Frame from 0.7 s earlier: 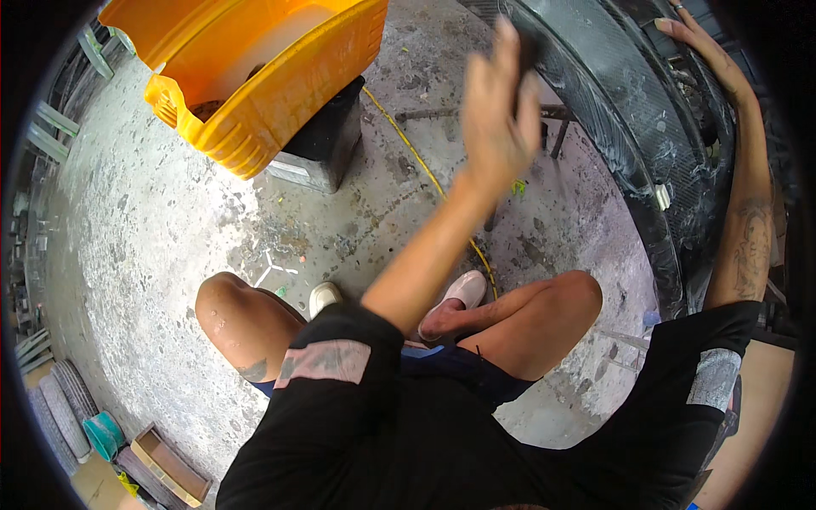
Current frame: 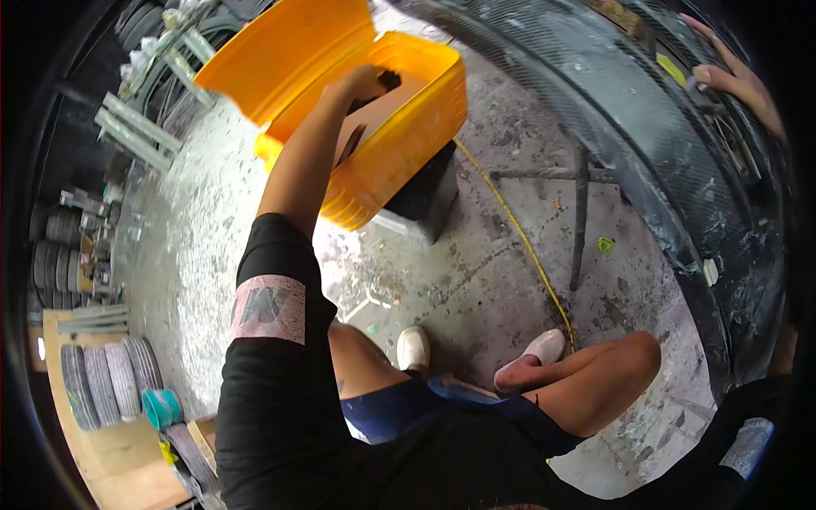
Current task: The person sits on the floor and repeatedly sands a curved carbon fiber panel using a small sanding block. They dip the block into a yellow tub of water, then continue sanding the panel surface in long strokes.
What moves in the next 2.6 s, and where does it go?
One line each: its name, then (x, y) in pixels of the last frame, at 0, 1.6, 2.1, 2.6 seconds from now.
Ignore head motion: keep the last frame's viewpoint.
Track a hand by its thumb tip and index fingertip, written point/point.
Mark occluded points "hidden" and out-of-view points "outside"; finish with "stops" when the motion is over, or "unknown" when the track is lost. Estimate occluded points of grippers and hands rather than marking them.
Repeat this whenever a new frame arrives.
small black sanding block: (388, 80) (585, 118) (568, 80) (579, 150)
left hand: (388, 91)/(399, 68) (584, 156)/(566, 100) (579, 133)/(548, 71) (580, 188)/(559, 141)

